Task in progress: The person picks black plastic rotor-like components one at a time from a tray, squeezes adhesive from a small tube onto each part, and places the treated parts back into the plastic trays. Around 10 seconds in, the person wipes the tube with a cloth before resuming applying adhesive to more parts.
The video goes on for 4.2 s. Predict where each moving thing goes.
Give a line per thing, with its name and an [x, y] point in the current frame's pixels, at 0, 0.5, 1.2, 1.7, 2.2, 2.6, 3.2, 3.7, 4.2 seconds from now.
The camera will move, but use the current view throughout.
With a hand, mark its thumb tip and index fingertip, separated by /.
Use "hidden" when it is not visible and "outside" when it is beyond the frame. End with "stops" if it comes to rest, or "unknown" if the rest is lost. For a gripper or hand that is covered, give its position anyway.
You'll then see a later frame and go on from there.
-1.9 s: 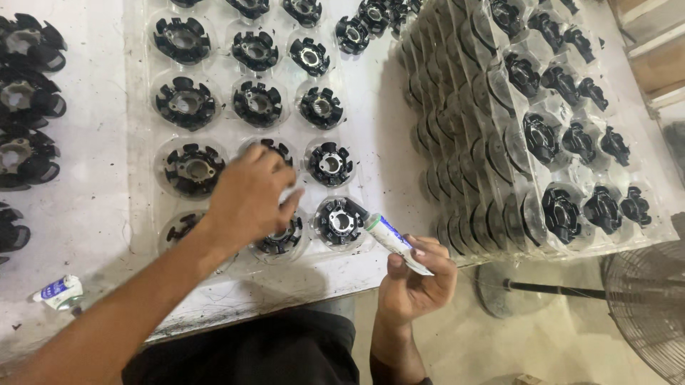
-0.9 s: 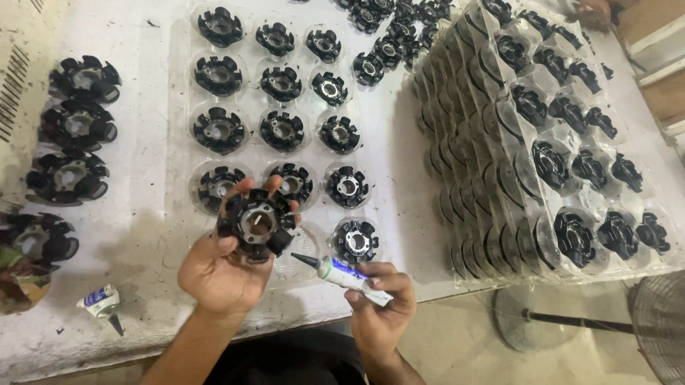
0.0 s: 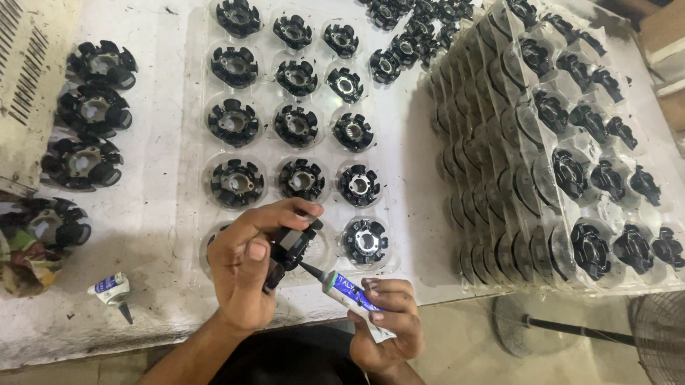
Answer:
white and blue adhesive tube: [349, 295] [347, 293] [358, 290] [354, 296] [354, 293] [407, 286] [460, 285] [447, 262] [359, 279]
black rotor-like component: [287, 249] [289, 250] [274, 249] [277, 253] [281, 252] [303, 239] [315, 249] stops
black rotor-like component: [366, 242] [366, 242] [366, 242] [366, 242] [366, 242] [366, 242] [370, 243] [380, 267] [291, 226]
left hand: [259, 244]/[296, 224] [262, 240]/[300, 223] [239, 233]/[276, 206] [234, 227]/[276, 213] [238, 225]/[279, 215] [301, 212]/[311, 208] [342, 253]/[343, 249] [382, 296]/[366, 264] [266, 227]/[291, 181]
right hand: [346, 304]/[376, 315] [350, 301]/[370, 313] [360, 298]/[384, 310] [355, 304]/[380, 316] [355, 299]/[379, 310] [409, 296]/[435, 303] [467, 302]/[491, 304] [456, 280]/[470, 273] [360, 289]/[387, 295]

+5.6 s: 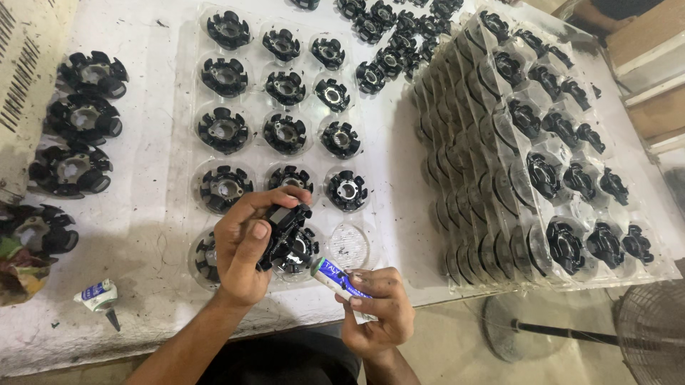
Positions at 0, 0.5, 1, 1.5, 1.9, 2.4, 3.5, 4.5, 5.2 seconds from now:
white and blue adhesive tube: [338, 281] [344, 277] [336, 287] [335, 288] [432, 275] [455, 280] [341, 299] stops
black rotor-like component: [280, 234] [266, 236] [268, 247] [271, 246] [346, 226] [353, 246] stops
black rotor-like component: [347, 190] [347, 190] [347, 190] [347, 190] [347, 190] [352, 193] [273, 239] [290, 249] [274, 242]
left hand: [263, 227]/[289, 202] [222, 225]/[260, 201] [230, 229]/[266, 214] [232, 225]/[272, 212] [334, 194]/[341, 198] [352, 209]/[336, 194] [240, 235]/[266, 193] [278, 259]/[296, 226] [221, 232]/[264, 205]
right hand: [344, 290]/[357, 299] [342, 287]/[365, 296] [337, 294]/[354, 305] [340, 299]/[356, 307] [434, 290]/[459, 299] [456, 293]/[479, 300] [338, 308]/[368, 315] [347, 314]/[359, 323] [342, 306]/[366, 318]

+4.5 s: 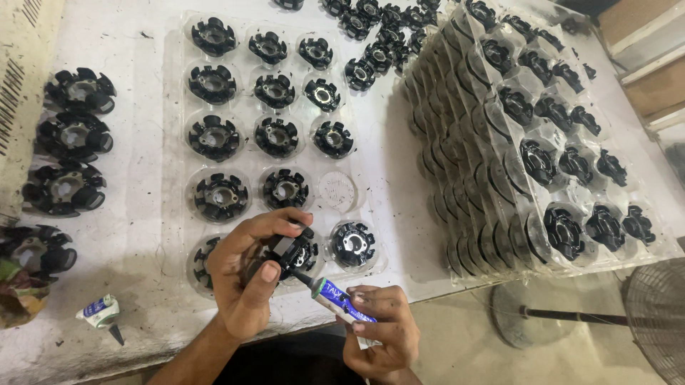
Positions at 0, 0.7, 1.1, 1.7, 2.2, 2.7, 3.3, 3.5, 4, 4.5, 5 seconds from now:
white and blue adhesive tube: [339, 302] [342, 300] [340, 290] [339, 288] [398, 263] [416, 270] [376, 245] [388, 245] [341, 281] [336, 300] [334, 294]
black rotor-like component: [283, 253] [266, 248] [272, 250] [269, 246] [311, 174] [343, 191] [338, 188] stops
black rotor-like component: [213, 137] [213, 137] [213, 137] [213, 137] [213, 137] [213, 137] [218, 137] [259, 173] [246, 239] [259, 269] [267, 256]
left hand: [273, 263]/[289, 229] [215, 240]/[257, 210] [225, 238]/[267, 213] [223, 229]/[264, 214] [292, 143]/[307, 144] [338, 168]/[341, 161] [250, 142]/[226, 131] [259, 186]/[252, 175] [202, 252]/[248, 183] [258, 273]/[276, 238] [266, 263]/[284, 232]
right hand: [348, 312]/[360, 321] [342, 305]/[366, 316] [343, 294]/[367, 308] [341, 294]/[363, 307] [396, 275]/[423, 280] [419, 282]/[444, 287] [389, 259]/[404, 252] [396, 260]/[409, 250] [344, 292]/[370, 285] [332, 306]/[358, 315] [341, 302]/[354, 313]

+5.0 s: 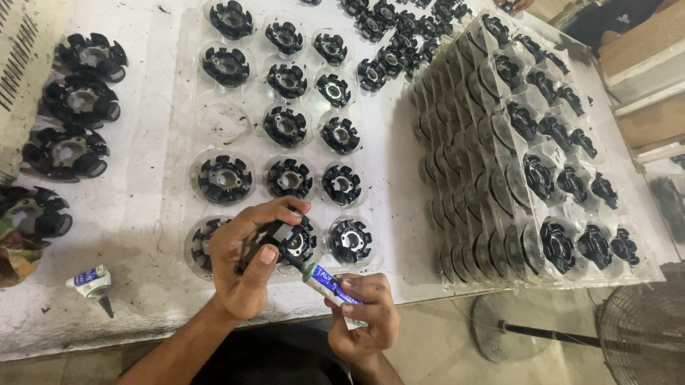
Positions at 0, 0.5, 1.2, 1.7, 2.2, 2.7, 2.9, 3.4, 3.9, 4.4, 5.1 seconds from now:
white and blue adhesive tube: [330, 288] [332, 293] [336, 293] [327, 299] [331, 299] [356, 303] [346, 300] [377, 276] [364, 247] [347, 282] [336, 295]
black rotor-like component: [275, 240] [272, 242] [259, 251] [259, 256] [258, 254] [207, 130] [209, 93] [225, 120] stops
black rotor-like component: [226, 65] [226, 65] [226, 65] [226, 65] [226, 65] [226, 65] [226, 65] [229, 68] [258, 130] [273, 226] [283, 238]
left hand: [272, 247]/[291, 219] [263, 249]/[286, 218] [216, 245]/[252, 208] [217, 243]/[255, 217] [215, 237]/[256, 217] [169, 101]/[202, 102] [201, 58]/[204, 67] [249, 80]/[219, 73] [247, 146]/[243, 102] [264, 242]/[278, 201] [273, 247]/[288, 220]
right hand: [335, 296]/[349, 307] [335, 300]/[350, 312] [336, 302]/[362, 315] [328, 306]/[349, 320] [327, 302]/[353, 317] [352, 311]/[377, 321] [344, 308]/[371, 318] [379, 287]/[400, 292] [369, 263]/[389, 260] [344, 292]/[372, 301] [342, 303]/[356, 316]

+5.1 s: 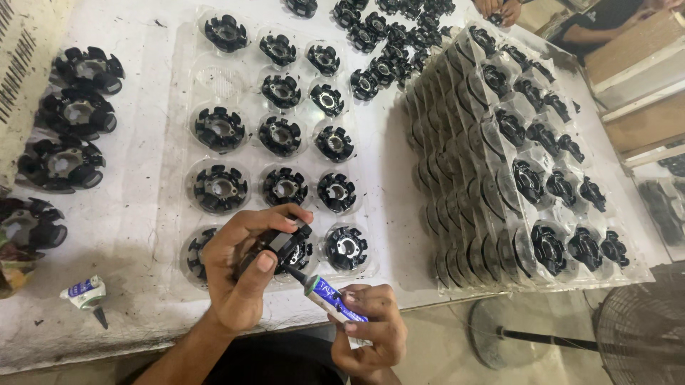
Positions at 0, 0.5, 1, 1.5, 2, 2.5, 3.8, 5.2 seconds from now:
white and blue adhesive tube: [332, 302] [336, 307] [348, 297] [342, 292] [337, 281] [359, 282] [374, 296] [331, 318]
black rotor-like component: [278, 245] [278, 249] [279, 241] [279, 239] [274, 234] [208, 65] [226, 81] [226, 81]
black rotor-like component: [279, 136] [279, 136] [279, 136] [279, 136] [279, 136] [279, 136] [260, 206] [288, 257]
left hand: [269, 254]/[283, 227] [268, 257]/[285, 227] [233, 228]/[274, 206] [240, 223]/[280, 211] [236, 216]/[272, 207] [185, 22]/[184, 28] [245, 215]/[241, 183] [261, 260]/[290, 242]
right hand: [338, 309]/[352, 322] [336, 311]/[357, 327] [348, 303]/[371, 319] [343, 297]/[362, 315] [338, 289]/[358, 298] [359, 290]/[380, 293] [372, 307]/[397, 307] [333, 326]/[352, 336]

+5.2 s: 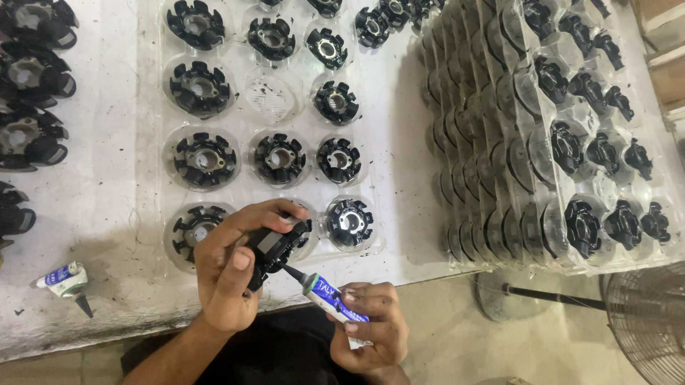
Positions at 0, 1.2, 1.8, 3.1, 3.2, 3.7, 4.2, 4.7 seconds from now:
white and blue adhesive tube: [332, 301] [339, 293] [351, 285] [387, 262] [380, 259] [353, 290] [343, 297] [346, 296]
black rotor-like component: [274, 249] [268, 243] [263, 220] [277, 95] stops
black rotor-like component: [271, 37] [271, 37] [271, 37] [297, 140] [284, 182] [280, 245] [286, 247] [283, 241]
left hand: [243, 252]/[280, 226] [222, 221]/[267, 207] [222, 194]/[264, 184] [291, 159]/[280, 120] [259, 214]/[251, 136] [248, 252]/[292, 213] [258, 251]/[303, 225] [254, 236]/[299, 214]
right hand: [334, 307]/[354, 322] [342, 296]/[362, 314] [349, 289]/[373, 303] [395, 273]/[410, 264] [388, 276]/[405, 264] [344, 298]/[378, 312] [346, 308]/[361, 323] [350, 308]/[364, 321]

